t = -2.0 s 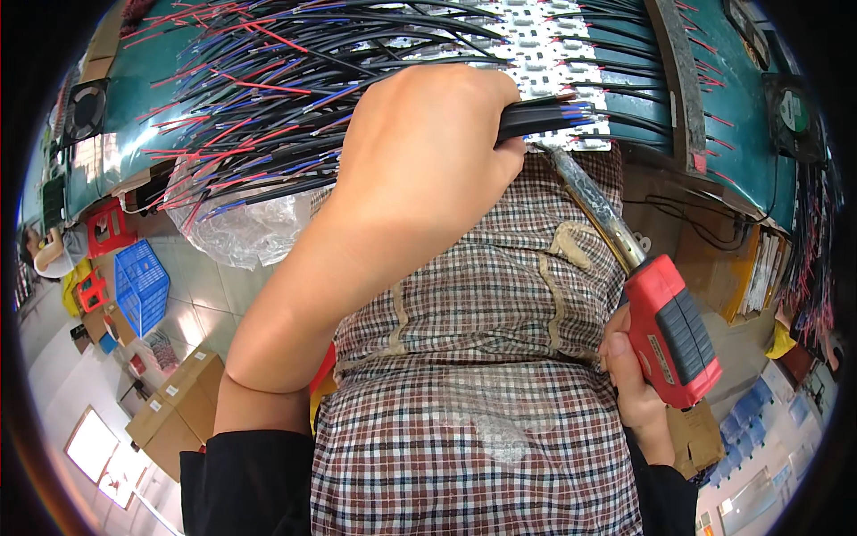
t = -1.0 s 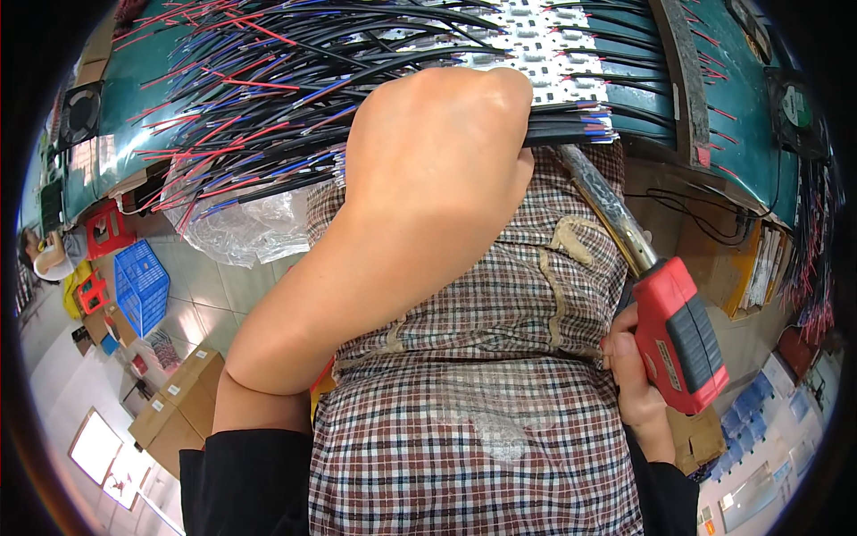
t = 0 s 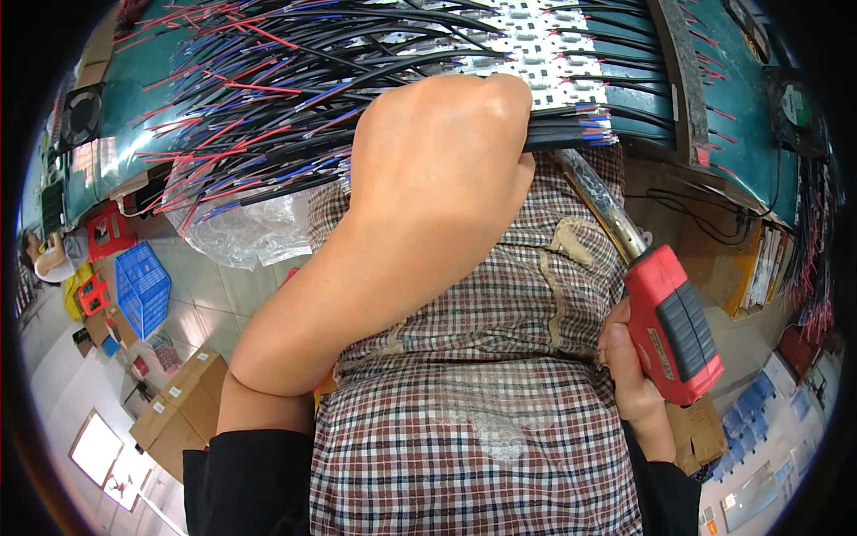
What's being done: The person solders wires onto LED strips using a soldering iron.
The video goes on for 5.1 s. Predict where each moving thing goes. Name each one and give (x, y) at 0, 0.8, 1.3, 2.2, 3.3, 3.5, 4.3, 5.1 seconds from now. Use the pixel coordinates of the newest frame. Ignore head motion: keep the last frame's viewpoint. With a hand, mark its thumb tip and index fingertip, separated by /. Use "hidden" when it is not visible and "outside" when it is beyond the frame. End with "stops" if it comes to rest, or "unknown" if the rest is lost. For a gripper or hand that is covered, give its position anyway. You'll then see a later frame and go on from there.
red soldering gun: (667, 308) (742, 286) (771, 207) (735, 99) (703, 34) (701, 31) (727, 41) (778, 139)
bundle of black wires with blue tips: (538, 131) (530, 123) (390, 52) (552, 190) hidden hidden hidden (389, 154)
dark metal weight bar: (683, 76) (683, 76) (683, 76) (683, 76) (683, 76) (683, 76) (692, 4) (745, 85)
white LED strip panel with wires: (546, 51) (546, 51) (546, 51) (546, 51) (546, 51) (546, 51) (546, 51) (511, 5)
left hand: (507, 141)/(492, 129) (510, 138)/(488, 125) (394, 88)/(372, 37) (574, 221)/(522, 190) (548, 126)/(535, 114) (550, 130)/(536, 116) (544, 126)/(532, 89) (563, 159)/(544, 70)
right hand: (599, 334)/(605, 311) (685, 295)/(692, 267) (730, 211)/(736, 195) (709, 127)/(735, 114) (665, 64)/(716, 47) (664, 61)/(718, 48) (677, 60)/(728, 52) (727, 121)/(773, 129)

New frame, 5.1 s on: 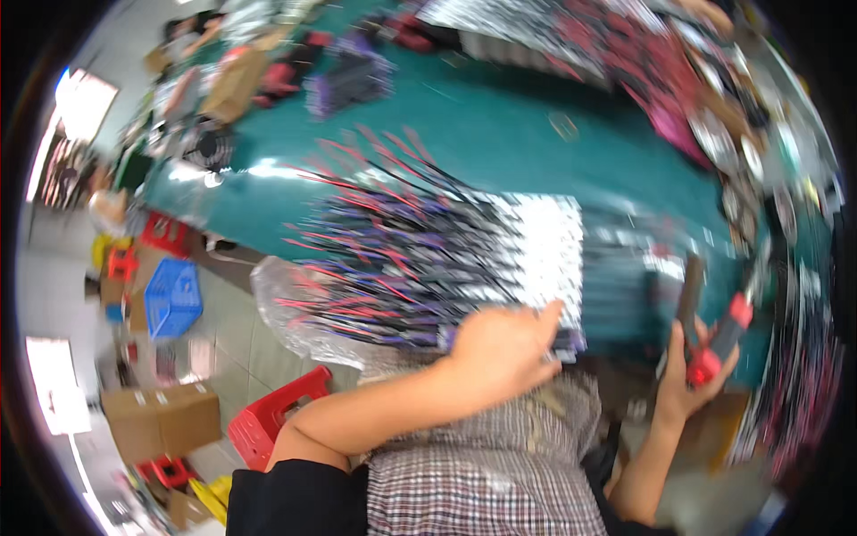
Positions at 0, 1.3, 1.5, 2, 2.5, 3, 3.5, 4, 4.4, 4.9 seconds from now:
red soldering gun: (726, 331) (748, 373) (750, 378) (755, 383) (704, 309) (605, 308) (544, 278) (702, 286) (681, 295) (705, 326)
bundle of black wires with blue tips: (449, 338) (582, 321) (581, 327) (587, 329) (493, 328) (390, 315) (504, 358) (486, 306) (573, 346) (555, 345)
dark metal weight bar: (688, 306) (705, 338) (710, 339) (715, 347) (669, 306) (659, 313) (659, 313) (657, 307) (660, 284) (684, 301)
white LED strip panel with wires: (540, 265) (538, 261) (540, 259) (540, 258) (542, 285) (542, 285) (542, 285) (542, 285) (537, 270) (528, 266)
left hand: (546, 361)/(550, 306) (567, 356)/(563, 321) (569, 355)/(562, 333) (571, 352)/(562, 335) (521, 350)/(514, 343) (449, 343)/(435, 332) (507, 340)/(510, 335) (477, 312)/(475, 292) (533, 348)/(561, 321) (537, 349)/(553, 289)
right hand: (682, 327)/(724, 323) (695, 354)/(731, 348) (701, 355)/(734, 351) (706, 360)/(739, 357) (667, 324)/(707, 314) (590, 328)/(625, 308) (551, 316)/(572, 287) (663, 310)/(706, 294) (649, 317)/(692, 306) (664, 322)/(706, 325)

